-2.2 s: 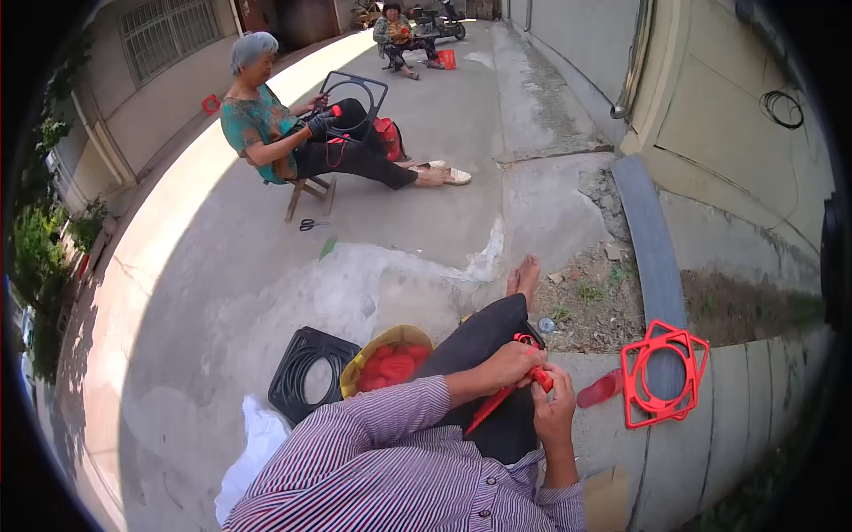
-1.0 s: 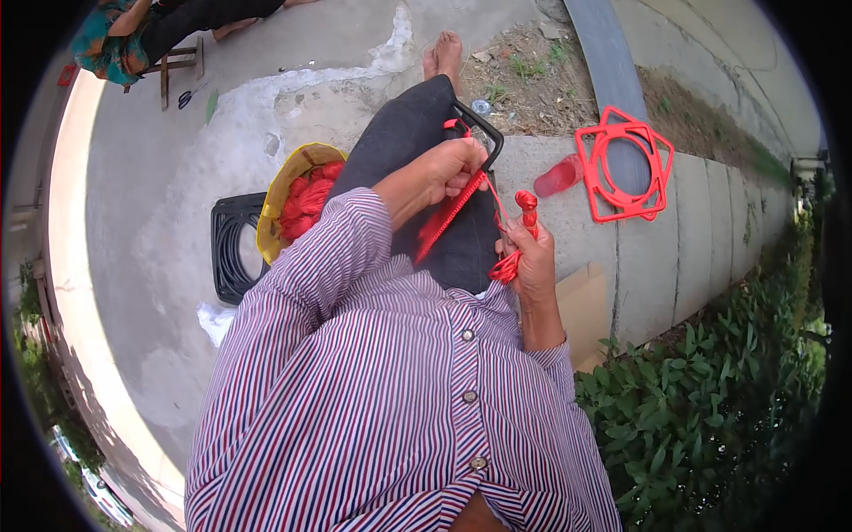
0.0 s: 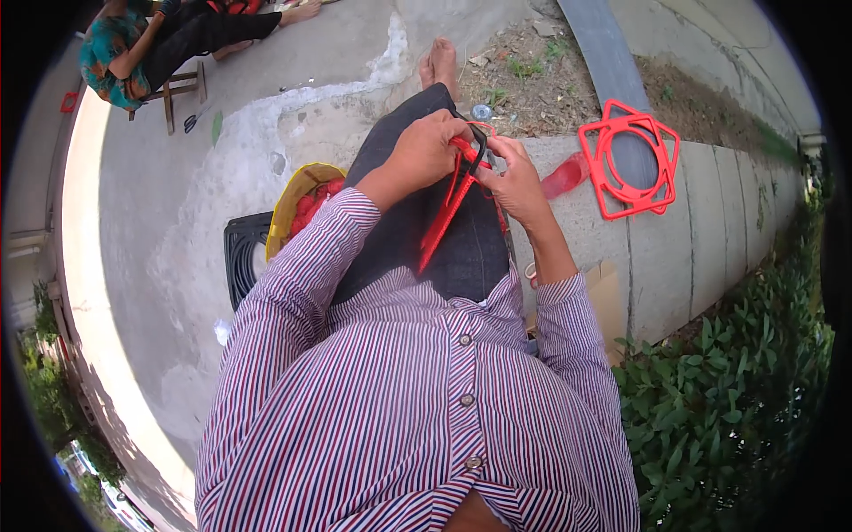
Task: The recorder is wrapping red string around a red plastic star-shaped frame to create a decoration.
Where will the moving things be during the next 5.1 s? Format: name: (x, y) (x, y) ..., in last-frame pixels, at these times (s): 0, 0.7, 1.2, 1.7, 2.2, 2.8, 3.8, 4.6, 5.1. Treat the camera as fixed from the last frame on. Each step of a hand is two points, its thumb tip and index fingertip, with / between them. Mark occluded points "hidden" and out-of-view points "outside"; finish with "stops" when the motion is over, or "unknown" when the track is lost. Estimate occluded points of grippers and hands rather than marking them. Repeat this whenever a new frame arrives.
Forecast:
black plastic frame partly wrapped in red string: (455, 190) (459, 193) (458, 196) (441, 206) (450, 198) (460, 192) (460, 194) (447, 197) (451, 191)
bundle of red string: (467, 150) (640, 290) (520, 229) (533, 246) (479, 169) (579, 297) (498, 156) (537, 360) (465, 157)
left hand: (451, 148)/(461, 138) (483, 191)/(478, 175) (483, 191)/(482, 163) (486, 148)/(485, 139) (473, 128)/(472, 153) (475, 158)/(471, 160) (464, 153)/(472, 132) (477, 156)/(467, 141) (458, 123)/(455, 137)
right hand: (479, 160)/(487, 141) (668, 280)/(670, 268) (504, 217)/(507, 212) (538, 242)/(529, 221) (477, 180)/(494, 152) (589, 288)/(578, 287) (497, 164)/(507, 156) (540, 377)/(538, 327) (486, 164)/(492, 147)

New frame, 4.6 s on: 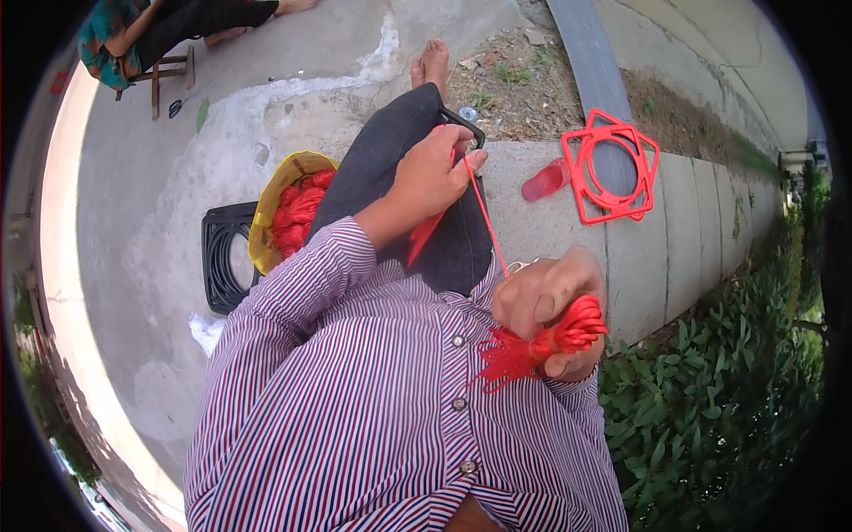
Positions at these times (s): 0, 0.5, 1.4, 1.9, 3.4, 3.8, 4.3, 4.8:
black plastic frame partly wrapped in red string: (441, 193) (445, 188) (456, 192) (444, 203) (449, 193) (444, 191) (450, 189) (461, 181)
bundle of red string: (546, 344) (461, 155) (570, 268) (479, 146) (543, 198) (473, 143) (613, 295) (502, 273)
left hand: (474, 155)/(464, 140) (457, 122)/(453, 135) (476, 162)/(465, 164) (485, 141)/(499, 129) (466, 115)/(469, 125) (465, 119)/(462, 142) (473, 138)/(464, 149) (507, 257)/(515, 230)
right hand: (551, 360)/(545, 313) (481, 163)/(487, 147) (600, 244)/(589, 247) (504, 191)/(475, 178) (534, 195)/(549, 187) (489, 165)/(495, 149) (623, 287)/(609, 292) (516, 240)/(497, 229)

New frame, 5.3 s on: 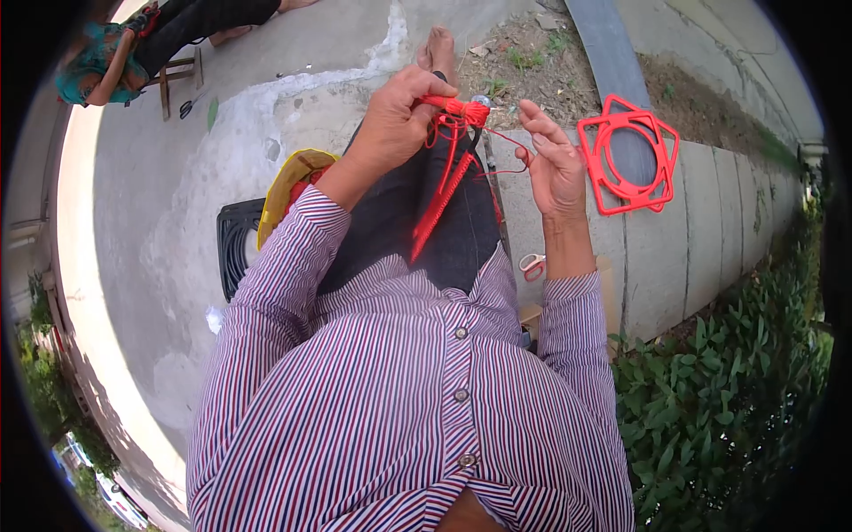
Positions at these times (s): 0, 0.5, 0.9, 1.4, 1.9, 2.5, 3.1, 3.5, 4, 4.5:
bundle of red string: (453, 110) (528, 154) (439, 460) (490, 470) (472, 169) (646, 288) (512, 257) (436, 103) (539, 222) (691, 294)
left hand: (441, 104)/(451, 92) (465, 148)/(467, 129) (473, 168)/(477, 146) (472, 141)/(469, 125) (459, 114)/(453, 134) (474, 117)/(471, 132) (521, 255)/(520, 239) (441, 114)/(463, 98) (481, 166)/(477, 149) (480, 159)/(477, 132)
right hand: (541, 135)/(529, 114) (534, 167)/(544, 164) (486, 491)/(452, 432) (549, 525)/(463, 456) (471, 156)/(473, 139) (681, 269)/(660, 277) (537, 235)/(493, 242) (514, 149)/(506, 130) (540, 233)/(549, 221) (767, 310)/(749, 278)

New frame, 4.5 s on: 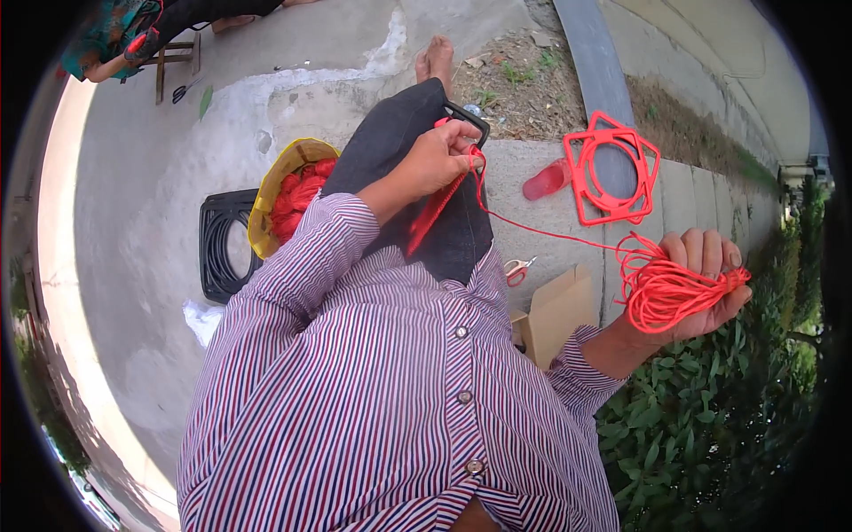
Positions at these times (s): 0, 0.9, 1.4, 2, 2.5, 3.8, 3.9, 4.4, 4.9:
black plastic frame partly wrapped in red string: (449, 184) (453, 184) (453, 183) (452, 179) (453, 177) (468, 158) (468, 158) (453, 180) (454, 173)
bundle of red string: (679, 286) (540, 196) (568, 227) (468, 128) (654, 296) (511, 235) (502, 174) (493, 149) (625, 323)
left hand: (479, 162)/(477, 136) (477, 170)/(477, 149) (481, 156)/(475, 138) (470, 104)/(471, 121) (486, 116)/(485, 131) (516, 206)/(527, 197) (508, 157)/(524, 154) (463, 137)/(462, 124) (460, 139)/(452, 153)
right hand: (749, 298)/(731, 271) (507, 180)/(513, 180) (560, 246)/(557, 213) (487, 155)/(493, 142) (671, 284)/(665, 280) (529, 220)/(489, 234) (528, 203)/(487, 208) (505, 159)/(507, 154) (651, 308)/(643, 310)

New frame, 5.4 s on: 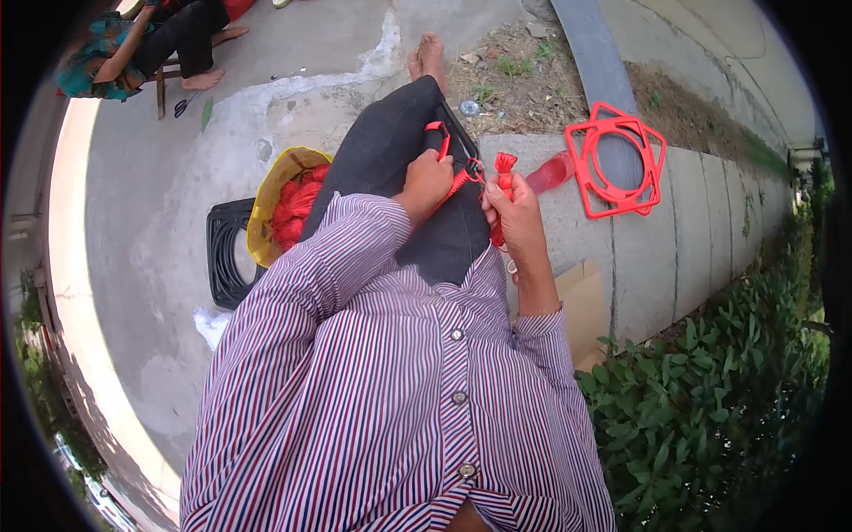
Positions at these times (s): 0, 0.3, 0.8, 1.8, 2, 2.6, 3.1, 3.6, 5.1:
black plastic frame partly wrapped in red string: (453, 170) (454, 170) (444, 180) (441, 180) (442, 184) (440, 178) (445, 181) (449, 185) (446, 172)
bundle of red string: (502, 197) (508, 225) (492, 174) (529, 234) (492, 192) (533, 250) (474, 184) (455, 155) (511, 225)
left hand: (449, 155)/(440, 162) (450, 158)/(441, 161) (445, 130)/(439, 144) (468, 153)/(468, 160) (459, 151)/(461, 162) (452, 149)/(448, 157) (470, 157)/(484, 150) (454, 177)/(456, 165) (461, 168)/(457, 155)
right hand: (487, 187)/(486, 183) (496, 219)/(497, 206) (486, 183)/(489, 164) (547, 197)/(534, 198) (493, 174)/(487, 180) (538, 227)/(526, 226) (496, 191)/(468, 212) (470, 175)/(473, 169) (502, 218)/(495, 209)

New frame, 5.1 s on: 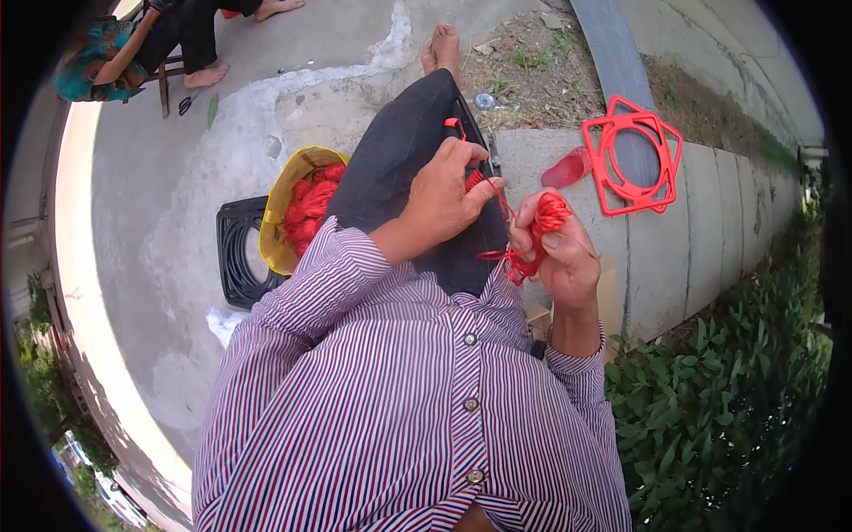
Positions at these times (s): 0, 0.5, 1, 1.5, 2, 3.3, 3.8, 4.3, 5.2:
black plastic frame partly wrapped in red string: (470, 176) (458, 183) (462, 182) (463, 184) (462, 195) (462, 195) (465, 191) stops
bundle of red string: (538, 237) (476, 164) (628, 245) (550, 285) (491, 153) (519, 233) (483, 161) (612, 276) (460, 151)
left hand: (484, 171)/(480, 157) (461, 129)/(458, 143) (489, 144)/(476, 154) (479, 154)/(471, 161) (499, 139)/(514, 128) (478, 129)/(476, 132) (480, 137)/(479, 143) (474, 129)/(473, 157) (458, 138)/(466, 130)
right hand: (529, 229)/(522, 219) (488, 173)/(493, 153) (664, 229)/(650, 227) (560, 260)/(550, 262) (543, 188)/(517, 183) (520, 259)/(531, 229) (488, 171)/(497, 152) (638, 252)/(623, 261) (514, 167)/(506, 159)

